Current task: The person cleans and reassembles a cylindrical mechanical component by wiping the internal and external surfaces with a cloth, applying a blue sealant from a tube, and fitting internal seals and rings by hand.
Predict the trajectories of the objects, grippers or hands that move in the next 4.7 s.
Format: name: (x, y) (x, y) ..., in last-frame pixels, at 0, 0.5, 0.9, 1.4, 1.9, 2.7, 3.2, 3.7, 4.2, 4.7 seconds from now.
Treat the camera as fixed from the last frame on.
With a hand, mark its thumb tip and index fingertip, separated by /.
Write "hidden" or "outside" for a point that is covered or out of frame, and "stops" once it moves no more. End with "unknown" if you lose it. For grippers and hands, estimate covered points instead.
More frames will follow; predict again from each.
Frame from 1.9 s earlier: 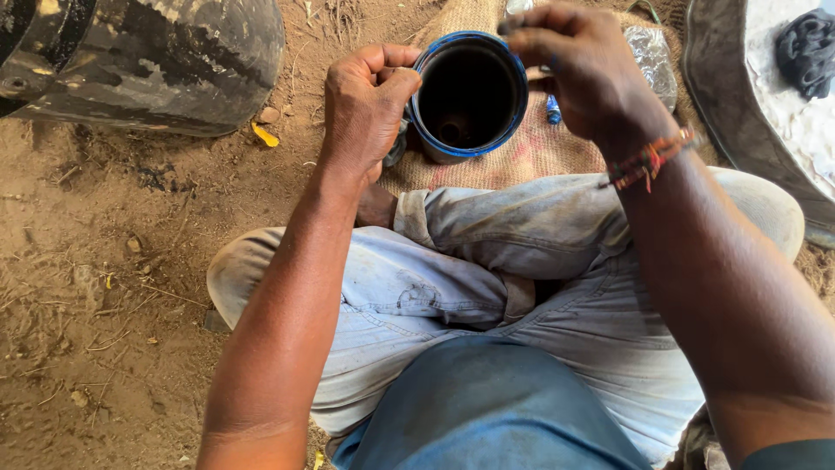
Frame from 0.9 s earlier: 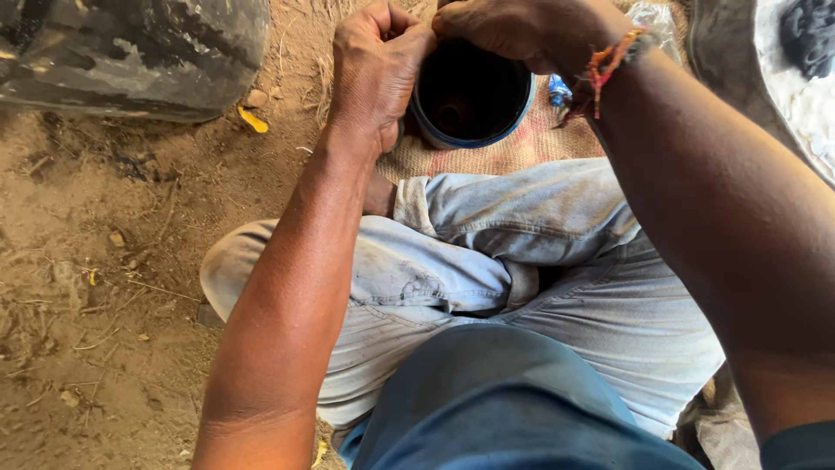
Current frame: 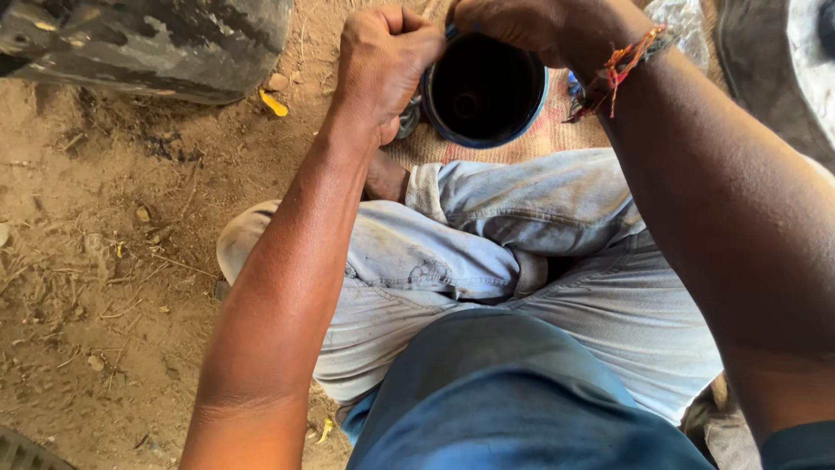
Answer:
metal cylinder housing with blue rim: (484, 86) (477, 78) (480, 81) (475, 74) (478, 82) (488, 68) (495, 60) stops
left hand: (436, 37)/(441, 37) (423, 37)/(431, 26) (425, 47)/(431, 31) (416, 61)/(423, 47) (418, 69)/(429, 52) (431, 29)/(438, 36) (447, 1)/(443, 28) outside/(437, 16) stops
right hand: (453, 23)/(461, 37) (453, 9)/(458, 20) (440, 22)/(451, 39) (442, 3)/(456, 15) (450, 22)/(456, 18) outside/(466, 7) outside outside outside/(538, 10) outside/(546, 16)

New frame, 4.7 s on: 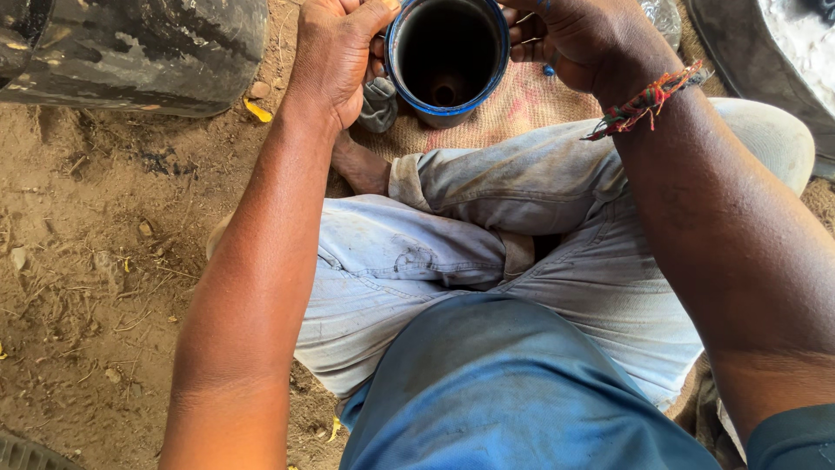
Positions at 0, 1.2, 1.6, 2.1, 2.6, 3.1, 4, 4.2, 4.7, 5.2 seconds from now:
metal cylinder housing with blue rim: (446, 56) (448, 54) (453, 52) (463, 61) stops
left hand: outside/(389, 21) outside outside outside/(473, 2) outside outside outside/(481, 1) outside/(483, 3) outside/(477, 2) outside/(474, 10)
right hand: outside/(497, 11) outside/(500, 4) outside outside outside/(520, 8) outside/(518, 13) (520, 3)/(517, 22) (530, 6)/(523, 25) outside/(515, 4) outside/(512, 3)

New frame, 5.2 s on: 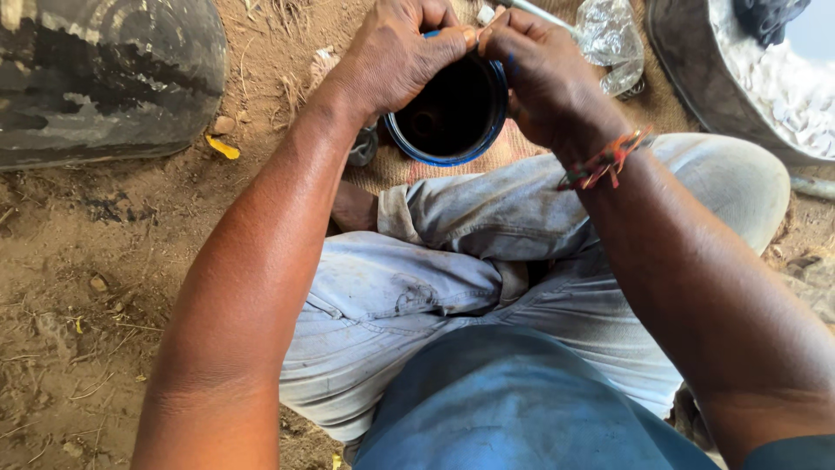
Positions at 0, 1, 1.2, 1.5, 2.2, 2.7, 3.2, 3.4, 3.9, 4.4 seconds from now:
metal cylinder housing with blue rim: (446, 103) (441, 98) (444, 96) (442, 90) (440, 91) (431, 92) (426, 86) (424, 88) (422, 90) (420, 94)
left hand: (471, 37)/(450, 53) (466, 28)/(457, 47) (463, 24)/(448, 44) outside/(455, 34) (398, 34)/(404, 59) (389, 98)/(394, 41) (382, 117)/(375, 56) (381, 119)/(374, 56) (374, 116)/(373, 63) (356, 95)/(371, 66)
right hand: (481, 39)/(488, 48) (492, 42)/(480, 39) (492, 40)/(486, 41) (492, 38)/(489, 42) (489, 39)/(486, 43) (498, 43)/(489, 46) (476, 117)/(477, 63) (503, 99)/(489, 64) (529, 64)/(518, 44) (488, 60)/(479, 41)

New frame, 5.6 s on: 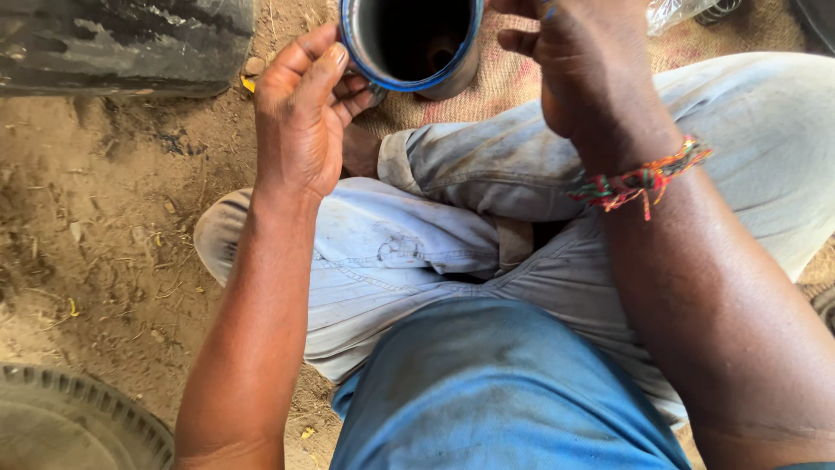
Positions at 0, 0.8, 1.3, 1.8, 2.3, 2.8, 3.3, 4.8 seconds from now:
metal cylinder housing with blue rim: (412, 33) (425, 23) (411, 20) (396, 49) (409, 44) (406, 51) (416, 49) (426, 48)
left hand: (334, 53)/(341, 26) (376, 80)/(363, 42) (350, 79)/(357, 51) (294, 3)/(345, 5) outside outside outside (372, 11)/(389, 3)
right hand: outside (474, 6)/outside outside (474, 25)/outside (478, 26)/(475, 1) (459, 35)/outside (443, 119)/outside (481, 59)/(496, 64)

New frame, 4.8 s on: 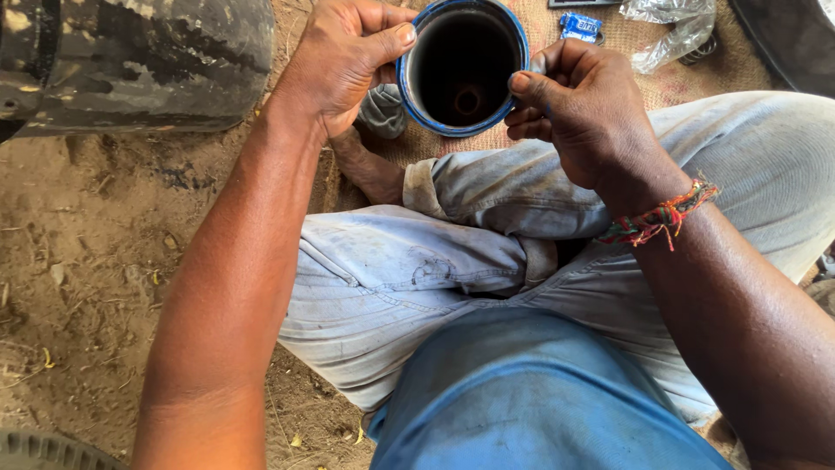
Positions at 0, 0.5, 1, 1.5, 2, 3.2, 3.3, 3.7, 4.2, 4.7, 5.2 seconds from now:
left hand: (415, 33)/(429, 26) (416, 32)/(430, 25) (416, 33)/(429, 24) (419, 33)/(427, 18) (407, 33)/(408, 28) (405, 14)/(412, 38) (409, 14)/(413, 35) (416, 13)/(419, 33) outside/(432, 24) (453, 2)/(454, 15) outside/(487, 7)
right hand: (516, 77)/(528, 82) (516, 77)/(515, 82) (523, 78)/(527, 87) (522, 89)/(527, 94) (515, 87)/(520, 94) (539, 70)/(534, 96) (540, 75)/(534, 94) (543, 62)/(535, 70) (492, 0)/(492, 7) (494, 6)/(500, 13) outside/(501, 4)

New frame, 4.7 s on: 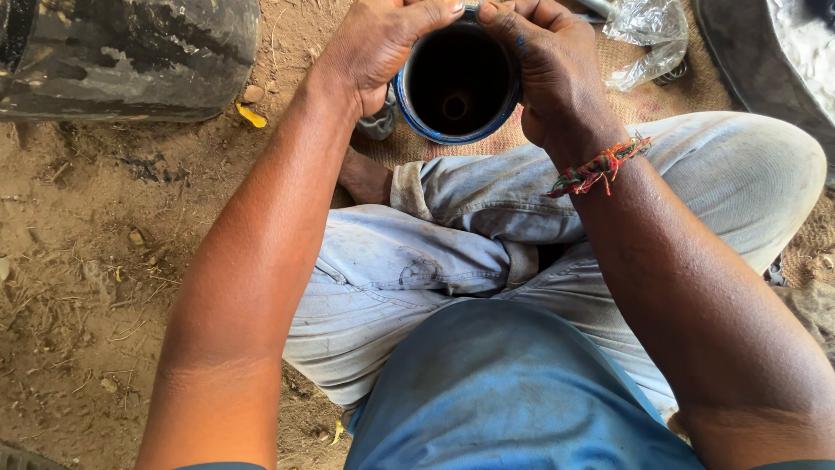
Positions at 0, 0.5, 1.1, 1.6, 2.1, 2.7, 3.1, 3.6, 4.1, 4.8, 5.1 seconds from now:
left hand: (454, 7)/(453, 20) (477, 8)/(481, 16) (495, 15)/(492, 28) (496, 14)/(489, 27) (496, 15)/(489, 28) (497, 14)/(485, 34) (505, 15)/(495, 34) (504, 17)/(497, 35) (509, 19)/(480, 38) (497, 16)/(478, 43) (491, 23)/(482, 39)
right hand: (491, 14)/(495, 22) (500, 7)/(497, 13) (502, 79)/(519, 59) (489, 175)/(502, 100) (520, 173)/(501, 112) (540, 180)/(489, 129) (533, 176)/(484, 123) (534, 178)/(486, 124) (533, 174)/(490, 122) (524, 192)/(487, 117) (524, 175)/(482, 120)

